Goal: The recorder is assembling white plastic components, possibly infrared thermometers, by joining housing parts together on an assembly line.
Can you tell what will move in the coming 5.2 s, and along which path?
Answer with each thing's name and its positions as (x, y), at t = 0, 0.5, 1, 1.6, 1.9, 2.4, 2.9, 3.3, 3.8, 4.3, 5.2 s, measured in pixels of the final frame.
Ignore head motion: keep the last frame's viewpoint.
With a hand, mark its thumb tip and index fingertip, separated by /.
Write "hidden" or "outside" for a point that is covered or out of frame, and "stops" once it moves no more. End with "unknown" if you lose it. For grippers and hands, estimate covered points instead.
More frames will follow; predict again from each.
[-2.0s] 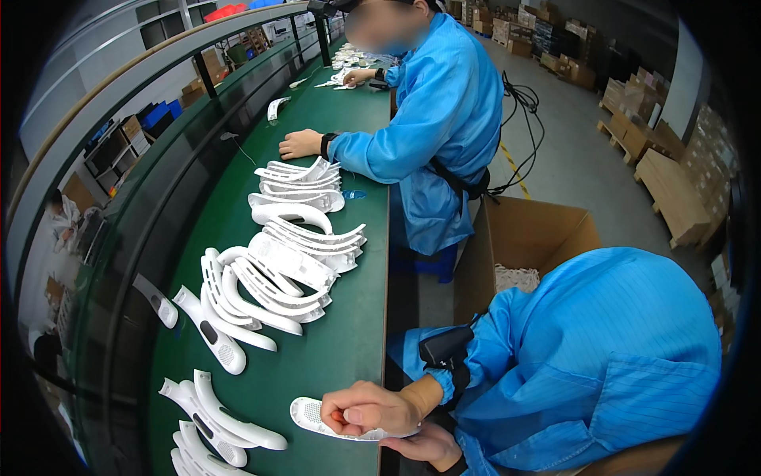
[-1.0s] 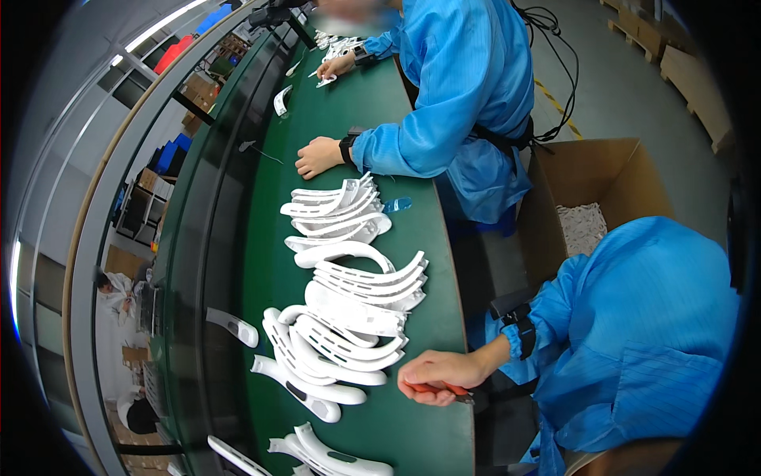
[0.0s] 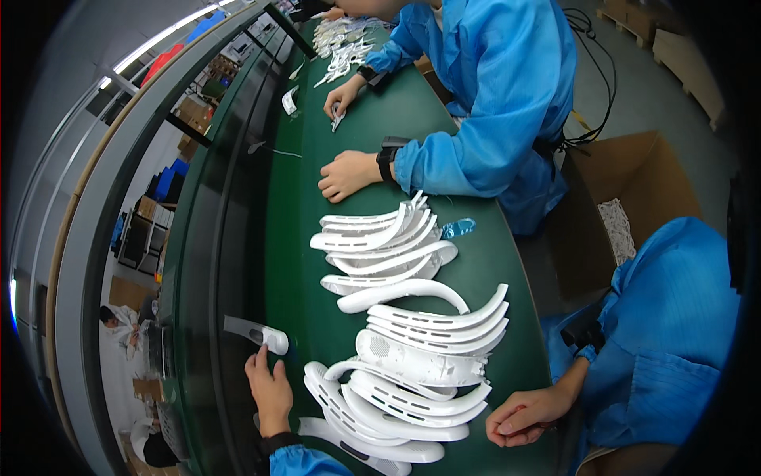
orange-handled cutters: (523, 426) (515, 426) (539, 433) (505, 473) (537, 475) (522, 475) outside outside outside outside outside
white curved housing shell: (258, 334) (246, 321) (340, 404) outside outside (588, 468) (557, 467) (569, 464) (568, 459) (559, 457) (546, 460)
left hand: (278, 366)/(264, 346) (252, 343)/(242, 325) (234, 439)/(230, 430) outside outside outside/(578, 451) outside/(553, 447) outside/(557, 451) outside/(550, 450) outside/(529, 451) outside/(527, 448)
right hand: (501, 433)/(506, 445) (497, 434)/(499, 445) (486, 448)/(492, 453) outside outside outside outside outside outside outside outside

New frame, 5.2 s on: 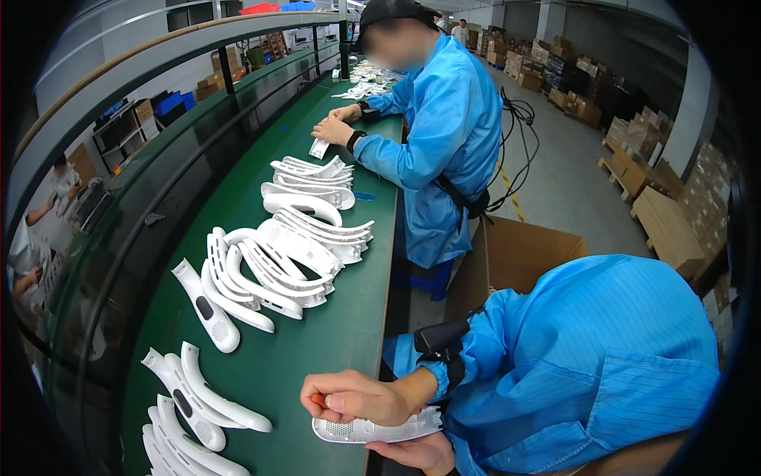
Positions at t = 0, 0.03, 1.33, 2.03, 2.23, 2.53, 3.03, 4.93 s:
orange-handled cutters: (321, 402) (321, 402) (339, 418) (312, 410) (302, 397) (330, 422) (340, 428) (337, 419)
white curved housing shell: (376, 430) (376, 429) (372, 436) (381, 428) (348, 432) (353, 435) (349, 431) (333, 432)
left hand: (364, 448)/(359, 412) (365, 448)/(359, 412) (363, 448)/(354, 411) (398, 446)/(411, 412) (368, 450)/(382, 413) (367, 453)/(365, 416) (368, 450)/(368, 421) (366, 448)/(358, 419)
right hand: (329, 405)/(324, 415) (329, 406)/(324, 415) (343, 428)/(337, 428) (319, 416)/(314, 425) (291, 387)/(283, 410) (316, 404)/(318, 438) (330, 418)/(346, 444) (341, 422)/(335, 429)

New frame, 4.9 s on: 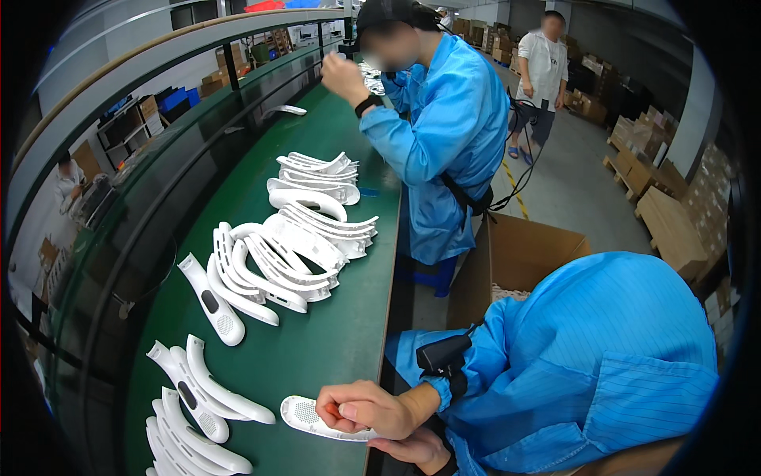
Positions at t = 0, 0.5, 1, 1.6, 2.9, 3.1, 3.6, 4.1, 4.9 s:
orange-handled cutters: (337, 412) (339, 409) (338, 410) (339, 407) (355, 356) (354, 353) (348, 354) (341, 347) (342, 348)
white curved housing shell: (333, 426) (343, 427) (335, 426) (331, 425) (232, 351) (145, 345) (162, 252) stops
left hand: (365, 442)/(358, 413) (368, 442)/(364, 412) (364, 443)/(358, 412) (364, 446)/(356, 415) outside (160, 449)/(169, 455) (118, 428)/(114, 428) unknown
right hand: (341, 414)/(334, 422) (336, 409)/(331, 419) (342, 413)/(338, 422) (350, 414)/(342, 421) (320, 346)/(322, 361) (319, 348)/(321, 362) (324, 351)/(323, 364) (333, 357)/(330, 366) (328, 363)/(327, 371)

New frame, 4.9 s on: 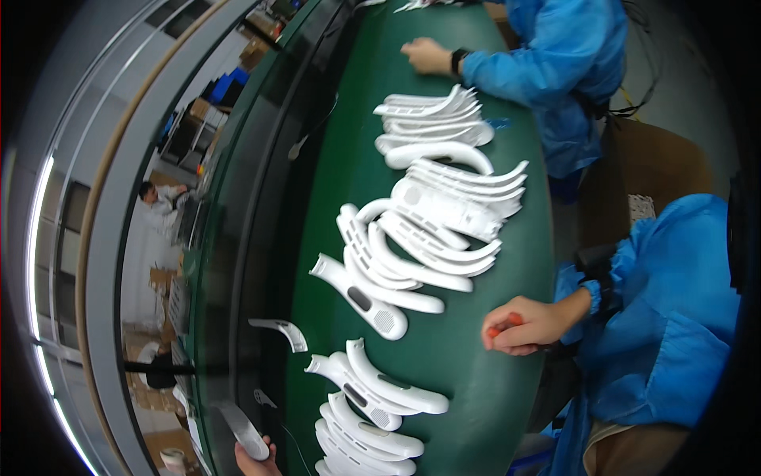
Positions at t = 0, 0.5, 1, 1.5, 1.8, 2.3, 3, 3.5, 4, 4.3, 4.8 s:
orange-handled cutters: (508, 326) (508, 398) (504, 411) (498, 424) (495, 421) (490, 419) (483, 416) (488, 408) (510, 409) (477, 401) (510, 419)
white curved housing shell: (243, 431) (473, 438) (529, 427) (547, 394) (550, 392) (557, 394) (528, 394) (528, 390) (565, 380) (525, 387) (517, 395)
left hand: (247, 444)/(248, 439) (400, 470)/(437, 444) (515, 452)/(522, 404) (515, 416)/(537, 371) (515, 410)/(535, 372) (518, 416)/(540, 374) (526, 409)/(542, 372) (527, 408)/(537, 368) (524, 408)/(534, 367) (540, 405)/(545, 364) (523, 418)/(531, 379)
right hand: (496, 347)/(494, 351) (506, 404)/(487, 396) (526, 387)/(526, 381) (490, 421)/(493, 434) (492, 422)/(496, 430) (498, 429)/(498, 431) (486, 421)/(485, 420) (492, 414)/(489, 414) (497, 429)/(492, 424) (476, 409)/(470, 413) (501, 420)/(501, 427)

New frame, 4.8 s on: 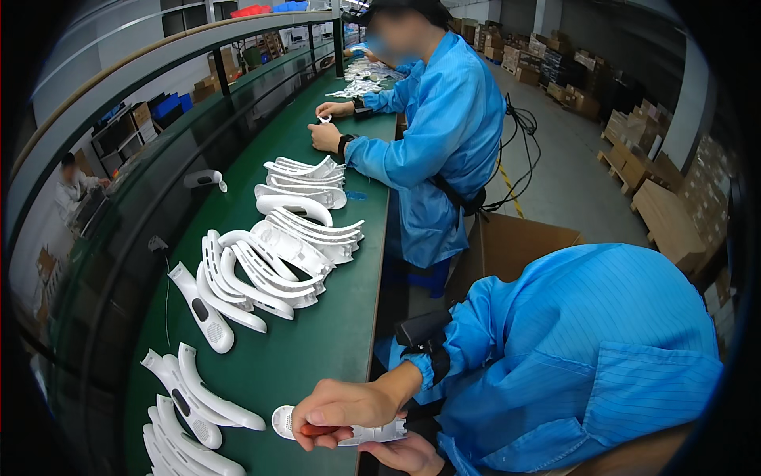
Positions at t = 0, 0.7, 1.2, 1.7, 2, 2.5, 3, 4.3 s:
orange-handled cutters: (321, 428) (331, 435) (309, 415) (305, 415) (326, 437) (322, 347) (336, 357) (319, 373)
white curved housing shell: (347, 432) (316, 428) (334, 433) (331, 435) (299, 425) (342, 442) (126, 387) (175, 202)
white curved housing shell: (213, 396) (213, 396) (213, 396) (213, 396) (213, 396) (213, 396) (213, 396) (307, 409)
left hand: (358, 457)/(362, 418) (358, 451)/(351, 422) (351, 452)/(346, 418) (351, 450)/(345, 417) (352, 458)/(350, 421) (364, 468)/(367, 430) (134, 426)/(145, 434) (352, 437)/(358, 425)
right hand: (306, 420)/(317, 443) (332, 437)/(339, 448) (310, 406)/(310, 430) (307, 404)/(311, 427) (332, 437)/(328, 440) (301, 315)/(303, 348) (309, 327)/(314, 360) (312, 388)/(317, 396)

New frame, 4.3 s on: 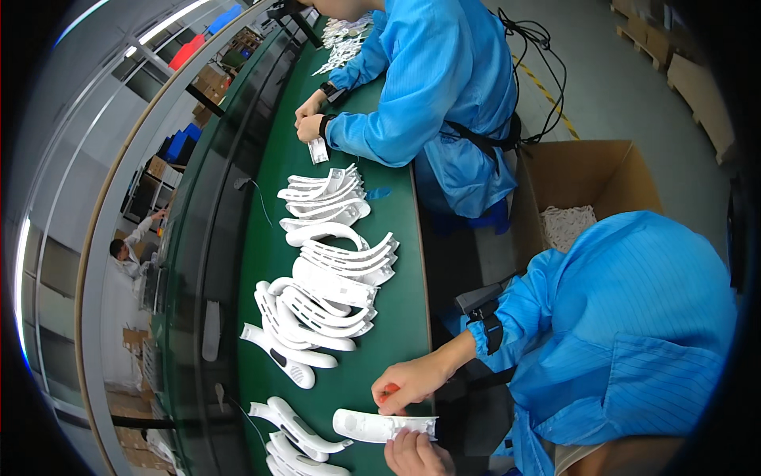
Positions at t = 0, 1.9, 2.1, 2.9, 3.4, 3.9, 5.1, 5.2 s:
orange-handled cutters: (390, 392) (380, 452) (378, 450) (372, 440) (375, 437) (379, 435) stops
white curved housing shell: (384, 427) (467, 421) (472, 418) (449, 414) stops
left hand: (423, 442)/(425, 434) (430, 446)/(442, 412) (430, 445)/(436, 412) (432, 439)/(427, 404) (434, 440)/(428, 404) stops
right hand: (385, 409)/(393, 408) (374, 454)/(393, 460) (384, 458)/(397, 461) (377, 444)/(382, 445) (380, 439)/(383, 442) (383, 437)/(384, 439) stops

